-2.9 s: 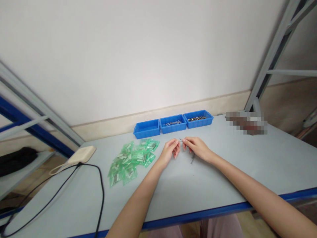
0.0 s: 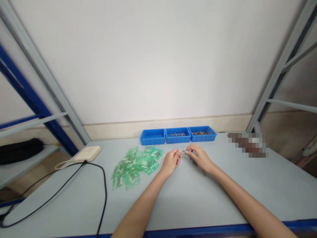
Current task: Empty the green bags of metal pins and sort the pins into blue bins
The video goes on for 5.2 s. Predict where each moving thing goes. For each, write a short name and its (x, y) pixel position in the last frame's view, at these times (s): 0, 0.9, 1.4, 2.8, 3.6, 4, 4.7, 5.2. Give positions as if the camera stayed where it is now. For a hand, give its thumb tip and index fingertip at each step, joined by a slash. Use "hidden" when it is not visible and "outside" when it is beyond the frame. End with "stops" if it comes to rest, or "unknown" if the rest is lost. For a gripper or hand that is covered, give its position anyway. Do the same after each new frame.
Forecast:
metal pin: hidden hidden hidden (208, 165) (204, 161) (184, 150) stops
left hand: (181, 150)/(180, 159) (181, 149)/(179, 160) (182, 149)/(178, 161) (171, 144)/(175, 152) (179, 149)/(180, 159) (181, 150)/(181, 154) (184, 150)/(182, 159) (184, 151)/(183, 159)
right hand: (185, 152)/(186, 154) (186, 151)/(188, 159) (186, 151)/(187, 159) (185, 125)/(186, 133) (207, 160)/(207, 161) (186, 149)/(186, 149) (187, 152)/(187, 154) (187, 153)/(188, 156)

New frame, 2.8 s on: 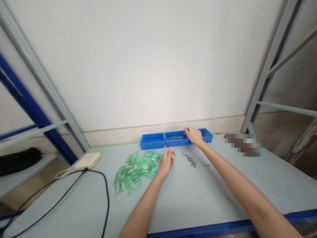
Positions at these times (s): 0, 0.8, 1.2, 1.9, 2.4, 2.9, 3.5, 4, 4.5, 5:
metal pin: (207, 166) (202, 162) (182, 152) (184, 153) (184, 153) (185, 153) (184, 155) (185, 156) hidden hidden
left hand: (171, 147)/(175, 155) (178, 152)/(180, 162) (180, 152)/(181, 157) (183, 153)/(182, 161) (183, 154)/(182, 161) (183, 154)/(183, 161) (183, 154)/(181, 164) (183, 153)/(181, 164) (176, 149)/(175, 158) (179, 151)/(179, 160)
right hand: (183, 129)/(185, 136) (205, 161)/(205, 162) (184, 152)/(185, 152) (186, 154)/(186, 157) (186, 155)/(187, 158) (186, 155)/(187, 159) (185, 155)/(188, 163) (185, 156)/(188, 165) (181, 129)/(181, 136) (193, 159)/(192, 157)

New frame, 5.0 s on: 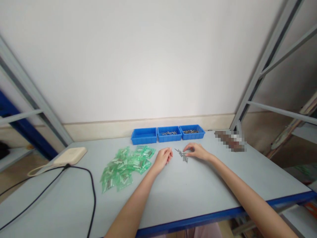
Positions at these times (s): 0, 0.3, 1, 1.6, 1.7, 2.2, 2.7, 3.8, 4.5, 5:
metal pin: hidden (185, 153) (180, 153) (180, 152) (180, 152) (180, 152) (180, 153) (170, 129) hidden hidden
left hand: (172, 147)/(172, 156) (173, 149)/(173, 157) (179, 155)/(178, 157) (178, 151)/(176, 160) (178, 150)/(177, 160) (178, 151)/(176, 161) (179, 151)/(176, 161) (167, 145)/(168, 152) (171, 149)/(172, 158) (171, 151)/(171, 159)
right hand: (185, 155)/(184, 153) (185, 151)/(185, 153) (183, 152)/(182, 154) (182, 151)/(183, 158) (182, 150)/(183, 158) (182, 151)/(183, 157) (181, 152)/(183, 158) (173, 127)/(176, 132) (186, 158)/(184, 156) (188, 157)/(187, 157)

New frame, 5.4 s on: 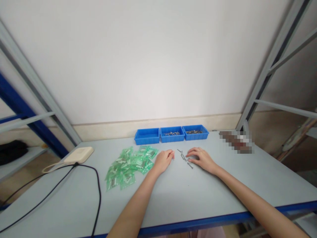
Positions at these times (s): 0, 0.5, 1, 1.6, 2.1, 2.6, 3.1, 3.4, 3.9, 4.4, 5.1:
metal pin: hidden (186, 151) (180, 154) (180, 151) (180, 151) (180, 152) (177, 150) hidden hidden hidden hidden
metal pin: hidden (199, 181) (199, 181) (199, 181) (199, 181) (199, 181) (199, 181) (199, 181) (197, 180) (189, 157) (177, 150)
right hand: (189, 159)/(187, 158) (187, 151)/(186, 153) (182, 153)/(180, 153) (182, 152)/(181, 157) (182, 152)/(182, 159) (181, 154)/(182, 160) (179, 147)/(181, 154) (179, 122)/(179, 123) (200, 186)/(197, 179) (188, 157)/(189, 159) (179, 148)/(180, 153)

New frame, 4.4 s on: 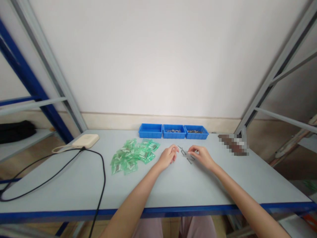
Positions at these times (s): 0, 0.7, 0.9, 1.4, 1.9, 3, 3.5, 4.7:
metal pin: (189, 153) (178, 145) (178, 144) (179, 146) (178, 145) hidden hidden hidden
metal pin: (190, 159) (190, 159) (190, 159) (190, 159) (190, 159) (190, 159) (191, 159) (181, 146)
left hand: (177, 147)/(178, 152) (178, 144)/(176, 152) (177, 143)/(175, 153) (178, 145)/(177, 153) (177, 144)/(176, 152) (169, 139)/(172, 150) (176, 143)/(176, 154) (178, 146)/(177, 152)
right hand: (188, 153)/(188, 155) (180, 143)/(181, 148) (180, 144)/(181, 151) (180, 144)/(182, 152) (179, 145)/(181, 153) (190, 138)/(189, 142) (193, 160)/(193, 160) (183, 147)/(182, 150)

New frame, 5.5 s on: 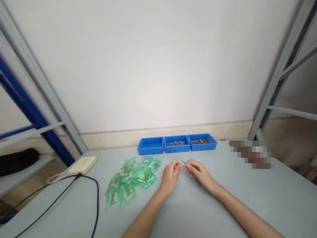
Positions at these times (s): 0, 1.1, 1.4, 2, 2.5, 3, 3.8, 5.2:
metal pin: (184, 165) (184, 167) (185, 171) hidden hidden hidden hidden hidden
metal pin: (201, 176) (201, 176) (201, 176) (201, 176) (201, 175) (180, 163) (184, 165) (184, 167)
left hand: (182, 164)/(180, 171) (183, 165)/(180, 174) (184, 166)/(179, 178) (169, 156)/(171, 169) (175, 159)/(177, 173) (179, 163)/(179, 171) (183, 164)/(183, 174) (183, 165)/(181, 177)
right hand: (186, 164)/(187, 173) (187, 165)/(188, 175) (187, 170)/(191, 181) (188, 148)/(193, 154) (204, 176)/(206, 176) (183, 165)/(183, 167) (185, 163)/(190, 173) (184, 165)/(190, 176)

